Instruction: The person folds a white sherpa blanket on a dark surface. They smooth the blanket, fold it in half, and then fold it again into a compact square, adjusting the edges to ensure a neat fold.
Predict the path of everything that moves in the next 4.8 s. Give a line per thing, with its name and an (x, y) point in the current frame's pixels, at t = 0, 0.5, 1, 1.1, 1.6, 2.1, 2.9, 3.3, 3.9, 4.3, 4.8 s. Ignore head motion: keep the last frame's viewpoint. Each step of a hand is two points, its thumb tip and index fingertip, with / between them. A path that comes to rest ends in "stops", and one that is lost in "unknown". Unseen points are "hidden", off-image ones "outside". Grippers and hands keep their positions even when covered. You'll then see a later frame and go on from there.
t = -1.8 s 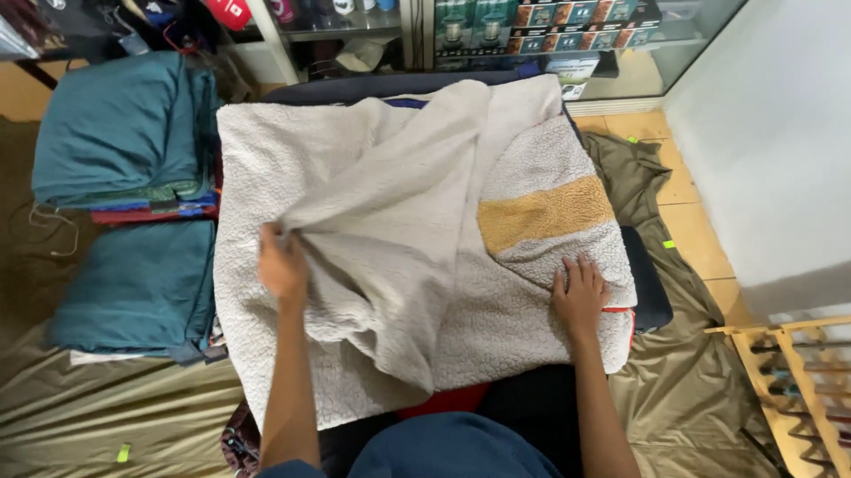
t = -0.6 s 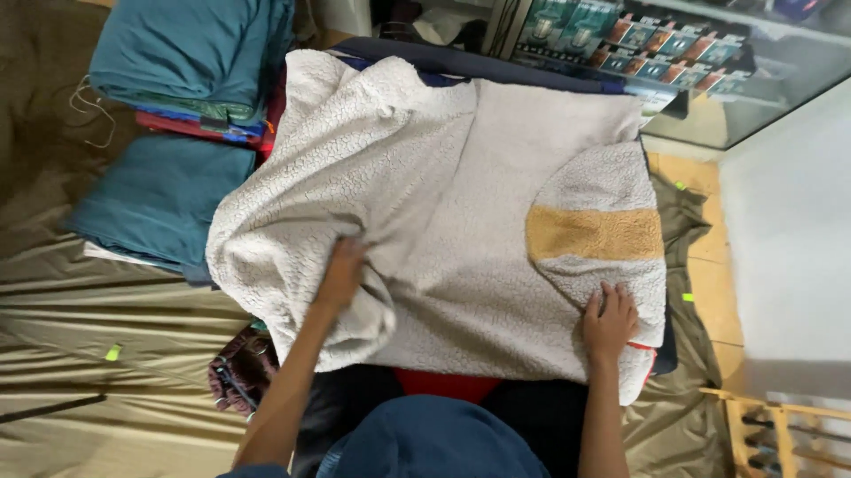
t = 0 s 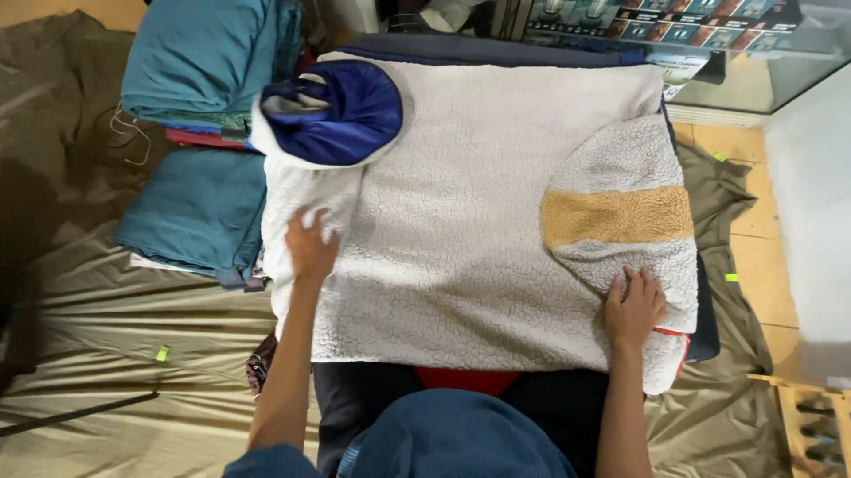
white sherpa blanket with blue backing: (472, 215) (481, 213) (472, 217) (465, 218) (467, 212) (478, 204) (489, 196) (476, 197) (472, 212) (477, 205) (474, 225)
left hand: (332, 233)/(321, 212) (295, 233)/(281, 221) (514, 257)/(525, 230) (538, 265)/(551, 244) (539, 268)/(551, 253) (538, 266)/(550, 253) (542, 262)/(546, 249) (543, 262)/(541, 249) (515, 265)/(518, 253) (320, 250)/(301, 237) (278, 241)/(278, 246)
right hand: (619, 279)/(627, 269) (617, 282)/(626, 271) (612, 284)/(620, 273) (609, 285)/(619, 272) (667, 281)/(683, 279) (578, 234)/(580, 215) (572, 251)/(592, 220) (629, 266)/(634, 262) (642, 271)/(659, 265) (667, 276)/(689, 275) (695, 279)/(698, 292)

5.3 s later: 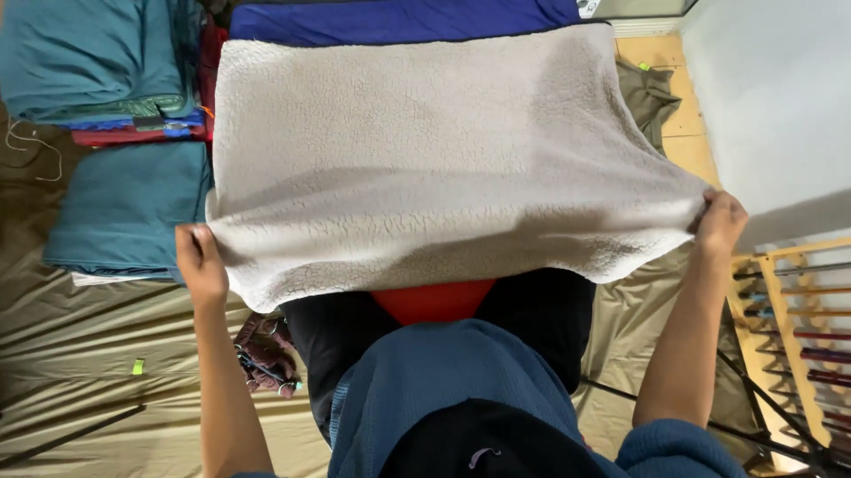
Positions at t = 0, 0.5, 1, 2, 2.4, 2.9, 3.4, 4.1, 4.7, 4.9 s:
left hand: (200, 229)/(207, 241) (291, 256)/(283, 244) (367, 252)/(355, 230) (340, 228)/(324, 206) (339, 229)/(324, 208) (357, 215)/(349, 196) (492, 210)/(492, 186) (489, 218)/(488, 188) (331, 212)/(325, 190) (294, 206)/(270, 190)
right hand: (715, 197)/(702, 197) (620, 234)/(647, 219) (505, 230)/(520, 202) (541, 188)/(542, 185) (554, 178)/(556, 175) (547, 186)/(545, 180) (546, 189)/(545, 188) (663, 203)/(675, 196) (516, 182)/(522, 165) (588, 176)/(609, 164)

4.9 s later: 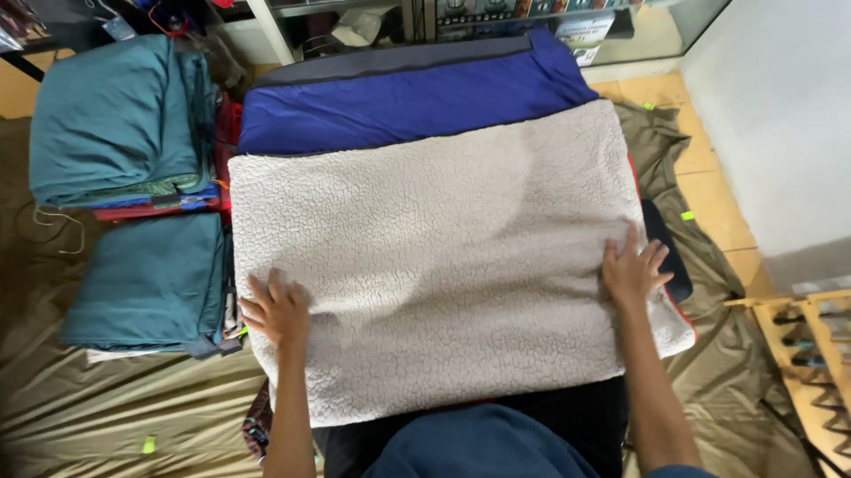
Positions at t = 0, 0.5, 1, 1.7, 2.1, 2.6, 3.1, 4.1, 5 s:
left hand: (300, 283)/(276, 269) (347, 252)/(336, 239) (250, 280)/(243, 280) (202, 267)/(207, 290) (215, 358)/(219, 365) (415, 292)/(414, 262) (380, 286)/(367, 265) (262, 279)/(244, 266) (233, 301)/(235, 307)
right hand: (601, 238)/(622, 224) (531, 237)/(531, 212) (627, 230)/(642, 235) (700, 200)/(708, 218) (693, 283)/(697, 272) (447, 294)/(440, 272) (570, 256)/(588, 236) (602, 225)/(622, 205) (635, 243)/(640, 248)

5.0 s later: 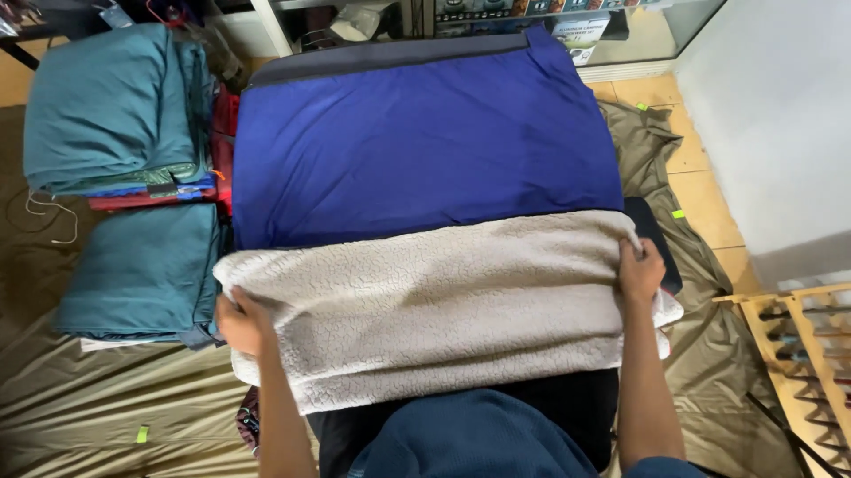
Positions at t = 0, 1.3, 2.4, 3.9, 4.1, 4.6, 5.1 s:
left hand: (234, 289)/(236, 296) (347, 321)/(346, 325) (274, 305)/(252, 306) (237, 358)/(237, 359) (256, 348)/(231, 347) (362, 294)/(355, 269) (433, 286)/(430, 260)
right hand: (628, 239)/(632, 243) (570, 288)/(580, 295) (628, 245)/(634, 255) (686, 296)/(681, 298) (658, 296)/(683, 280) (516, 276)/(528, 252) (496, 254)/(500, 236)

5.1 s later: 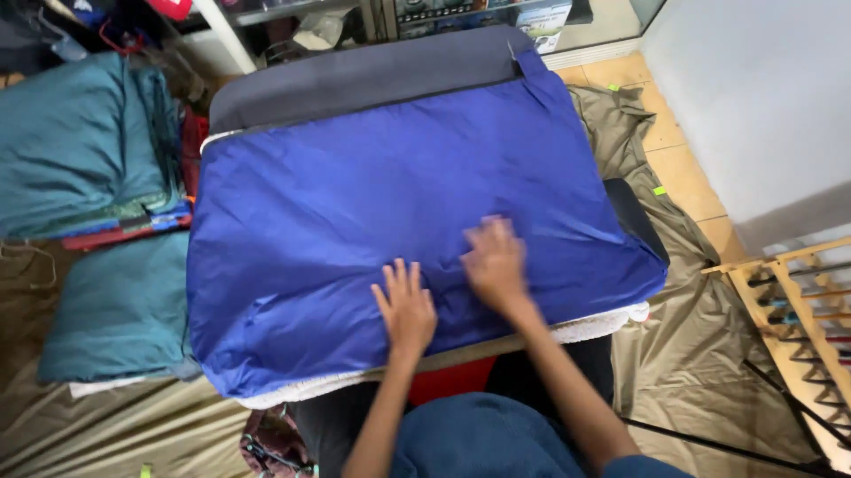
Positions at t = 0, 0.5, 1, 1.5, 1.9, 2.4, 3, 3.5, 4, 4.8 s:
white sherpa blanket with blue backing: (406, 239) (406, 235) (410, 244) (411, 251) (428, 276) (417, 287) (420, 285) (422, 282) (423, 283) (427, 293)
left hand: (415, 290)/(408, 264) (252, 292)/(226, 283) (215, 311)/(217, 317) (168, 300)/(176, 307) (141, 355)/(156, 362) (230, 370)/(198, 373) (360, 308)/(344, 286) (289, 294)/(272, 284) (262, 278)/(243, 236) (245, 278)/(230, 255)
right hand: (473, 251)/(475, 232) (575, 213)/(588, 203) (585, 215)/(597, 218) (624, 205)/(627, 214) (696, 210)/(715, 200) (611, 270)/(626, 250) (474, 284)/(482, 256) (553, 233)/(571, 215) (588, 208)/(579, 170) (590, 190)/(586, 191)

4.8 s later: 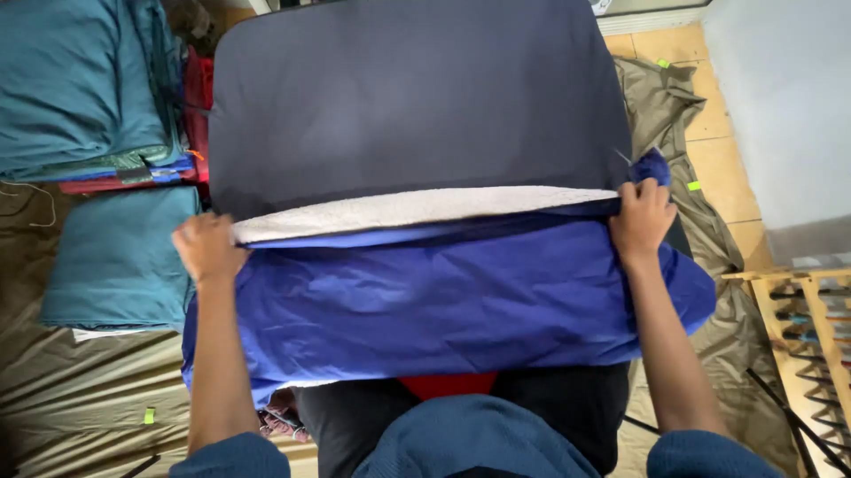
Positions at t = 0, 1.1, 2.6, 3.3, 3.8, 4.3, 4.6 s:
white sherpa blanket with blue backing: (439, 289) (448, 327) (453, 320) (434, 324) (434, 334) (443, 322) (450, 324)
left hand: (249, 253)/(233, 227) (414, 305)/(412, 277) (394, 376)/(388, 339) (196, 332)/(177, 318) (256, 349)/(248, 318) (271, 322)/(263, 275) (274, 344)/(256, 295)
right hand: (630, 196)/(626, 199) (437, 309)/(436, 279) (577, 303)/(576, 281) (622, 301)/(628, 288) (627, 339)/(623, 297) (621, 303)/(627, 245) (625, 299)/(613, 261)

